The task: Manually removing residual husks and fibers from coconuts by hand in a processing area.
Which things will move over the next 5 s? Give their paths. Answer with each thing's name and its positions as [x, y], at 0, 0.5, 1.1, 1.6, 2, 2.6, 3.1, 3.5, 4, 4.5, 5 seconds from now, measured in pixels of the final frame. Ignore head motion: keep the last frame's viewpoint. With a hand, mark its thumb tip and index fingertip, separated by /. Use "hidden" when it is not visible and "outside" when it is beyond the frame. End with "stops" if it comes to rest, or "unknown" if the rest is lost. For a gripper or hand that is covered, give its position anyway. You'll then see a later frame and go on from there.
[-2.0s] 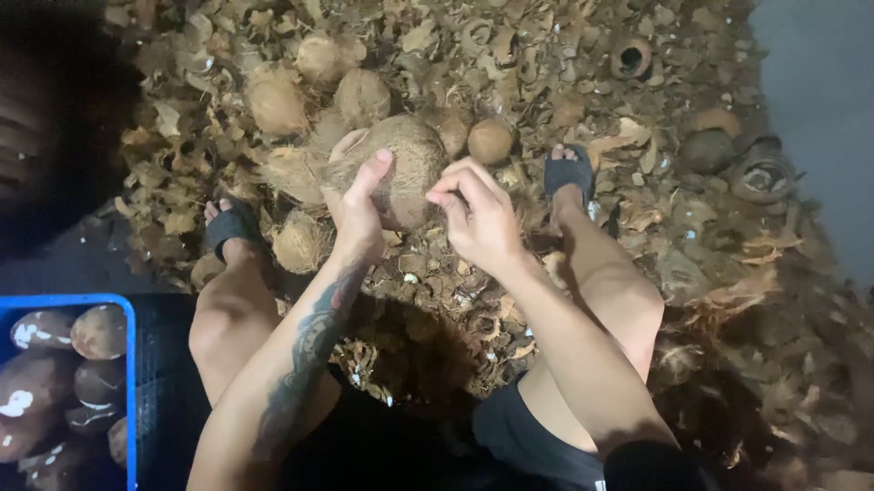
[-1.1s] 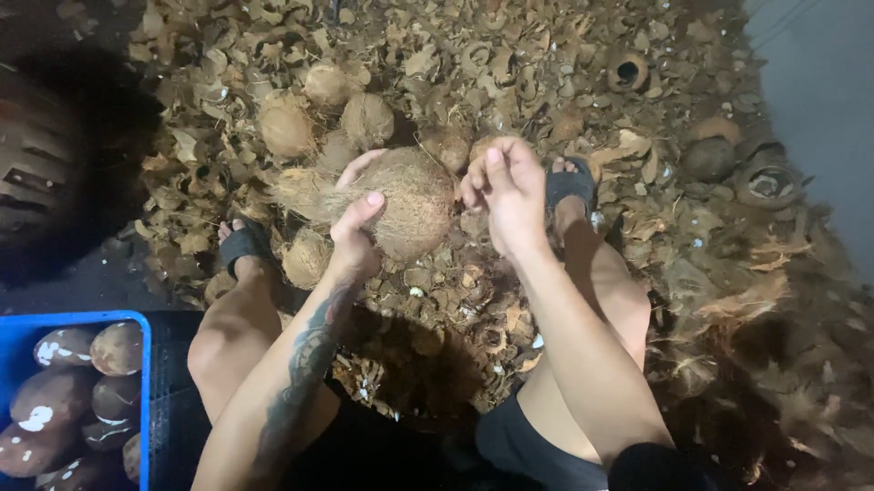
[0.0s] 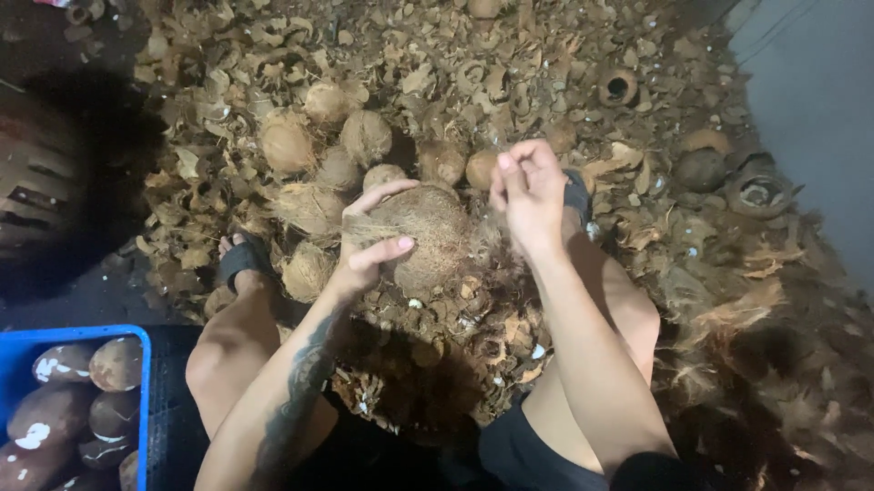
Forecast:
large brown fibrous coconut: [419, 235] [415, 233] [394, 203] [390, 194] [404, 198] [395, 206] [378, 210] [367, 198] [377, 199] [386, 200] [366, 193]
left hand: [416, 258]/[426, 187] [424, 234]/[418, 184] [344, 191]/[367, 169] [333, 182]/[361, 164] [387, 188]/[382, 156] [372, 199]/[374, 163] [325, 206]/[334, 181] [311, 187]/[342, 173] [318, 189]/[353, 169] [325, 190]/[353, 171] [301, 183]/[335, 164]
right hand: [510, 153]/[510, 155] [480, 195]/[475, 196] [555, 161]/[560, 172] [446, 182]/[440, 167] [446, 178]/[445, 181] [428, 203]/[434, 199] [498, 252]/[493, 247] [502, 262]/[506, 261] [410, 222]/[411, 197] [461, 174]/[452, 173] [541, 238]/[537, 230]

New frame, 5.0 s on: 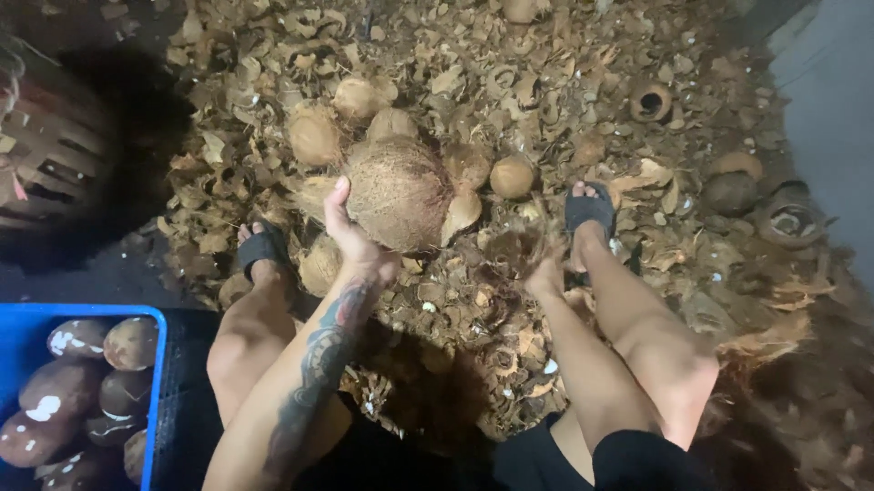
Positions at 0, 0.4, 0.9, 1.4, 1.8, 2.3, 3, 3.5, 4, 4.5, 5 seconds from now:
large brown fibrous coconut: [396, 195] [412, 194] [435, 204] [436, 203] [424, 199] [427, 202] [412, 197] [408, 194] [410, 201] [414, 206] [411, 199]
left hand: [336, 180]/[367, 164] [352, 176]/[384, 163] [391, 180]/[410, 172] [393, 176]/[414, 170] [373, 180]/[404, 172] [376, 180]/[403, 176] [355, 179]/[387, 174] [356, 172]/[391, 172] [358, 178]/[386, 173] [367, 183]/[392, 176] [349, 188]/[386, 161]
right hand: [559, 254]/[555, 245] [500, 180]/[491, 176] [494, 201]/[487, 205] [478, 205]/[476, 210] [497, 197]/[492, 200] [497, 197]/[492, 202] [491, 235]/[491, 218] [438, 216]/[444, 216] [526, 241]/[520, 239] [517, 248]/[516, 244] [501, 199]/[483, 165]

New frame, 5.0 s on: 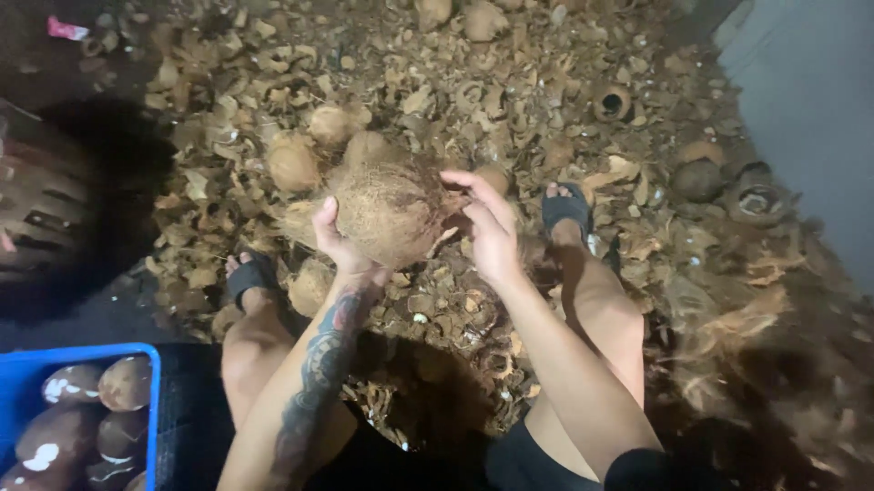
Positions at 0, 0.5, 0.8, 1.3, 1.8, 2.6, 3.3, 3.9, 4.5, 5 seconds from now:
large brown fibrous coconut: [386, 209] [394, 208] [397, 219] [396, 217] [385, 214] [393, 223] [394, 218] [401, 217] [434, 221] [425, 226]
left hand: [325, 203]/[360, 175] [346, 219]/[370, 154] [373, 232]/[377, 148] [354, 215]/[384, 151] [329, 188]/[367, 172] [344, 202]/[353, 198] [343, 195]/[374, 184] [355, 184]/[380, 179] [446, 265]/[416, 169] [453, 264]/[418, 180]
right hand: [472, 202]/[452, 171] [455, 201]/[446, 200] [455, 190]/[446, 208] [456, 189]/[447, 193] [461, 186]/[459, 195] [527, 260]/[529, 254] [461, 218]/[458, 217] [452, 207]/[454, 192] [496, 191]/[457, 215] [484, 195]/[476, 187]

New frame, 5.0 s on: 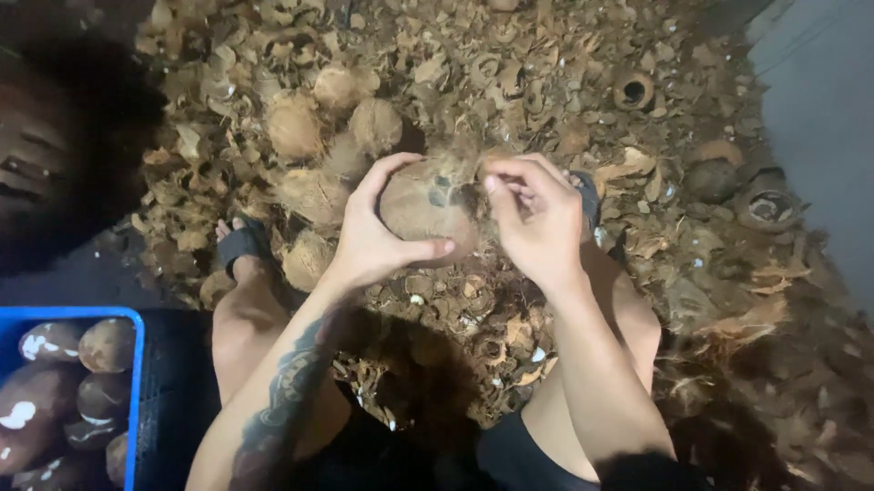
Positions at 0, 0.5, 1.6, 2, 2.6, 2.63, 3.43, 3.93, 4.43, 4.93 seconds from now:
large brown fibrous coconut: [427, 209] [436, 222] [419, 214] [393, 212] [405, 224] [408, 227] [429, 249] [429, 243] [408, 240] [418, 232]
left hand: [455, 251]/[422, 156] [451, 266]/[432, 167] [442, 260]/[407, 162] [410, 245]/[373, 158] [424, 264]/[399, 175] [427, 266]/[403, 176] [440, 297]/[436, 201] [443, 288]/[436, 197] [429, 282]/[419, 192] [433, 277]/[427, 183]
right hand: [495, 178]/[486, 169] [494, 183]/[498, 181] [567, 164]/[572, 172] [538, 284]/[537, 269] [459, 210]/[429, 176] [460, 209]/[429, 179] [463, 216]/[465, 215] [543, 152]/[548, 150] [569, 166]/[573, 179] [472, 185]/[462, 177]

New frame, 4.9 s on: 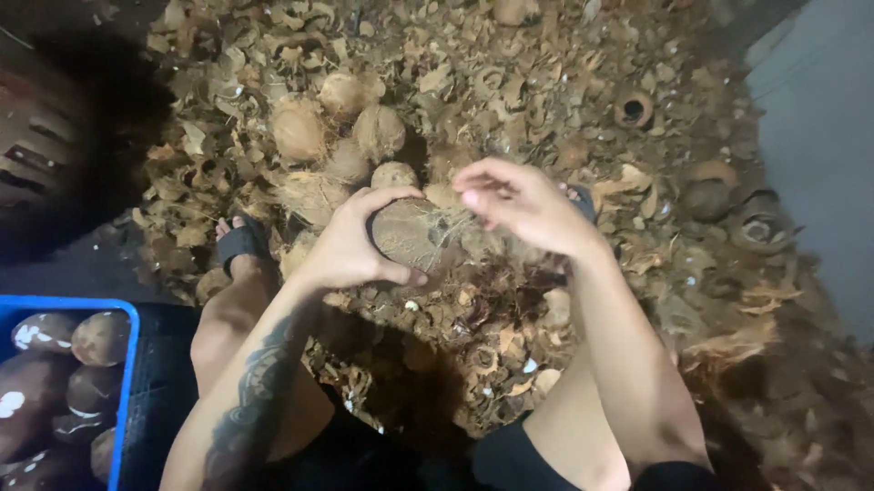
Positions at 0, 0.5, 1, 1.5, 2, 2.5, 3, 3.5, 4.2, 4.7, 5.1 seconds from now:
large brown fibrous coconut: [414, 237] [420, 236] [421, 234] [423, 238] [428, 248] [445, 246] [426, 244] [438, 248] [395, 227] [393, 218] [399, 222]
left hand: [427, 282]/[425, 190] [433, 284]/[429, 186] [446, 269]/[423, 175] [446, 278]/[427, 180] [441, 304]/[441, 200] [467, 270]/[449, 200] [441, 264]/[430, 192] [447, 289]/[447, 209] [403, 232]/[383, 172] [374, 187]/[365, 168] [392, 189]/[373, 176]
right hand: [469, 194]/[459, 186] [449, 211]/[451, 197] [455, 183]/[449, 181] [488, 168]/[472, 167] [515, 173]/[506, 166] [520, 165]/[509, 166] [459, 251]/[449, 197] [504, 188]/[489, 205] [521, 252]/[533, 223] [422, 207]/[421, 172] [431, 195]/[430, 203]

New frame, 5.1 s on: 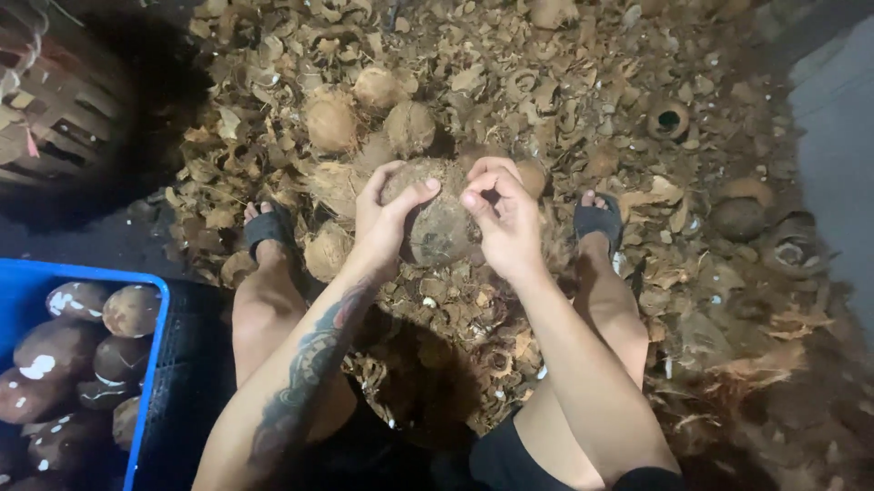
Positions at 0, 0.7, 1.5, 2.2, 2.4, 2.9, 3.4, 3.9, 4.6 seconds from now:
left hand: [432, 177]/[412, 164] [437, 180]/[409, 157] [439, 187]/[424, 160] [409, 168]/[408, 167] [406, 168]/[408, 162] [438, 185]/[419, 159] [433, 179]/[410, 163] [456, 191]/[409, 171] [398, 165]/[382, 173]
right hand: [472, 186]/[470, 194] [479, 189]/[474, 194] [500, 182]/[489, 184] [479, 205]/[469, 206] [507, 192]/[496, 196] [477, 209]/[472, 214] [481, 211]/[474, 213] [445, 228]/[443, 229] [435, 232]/[428, 220]

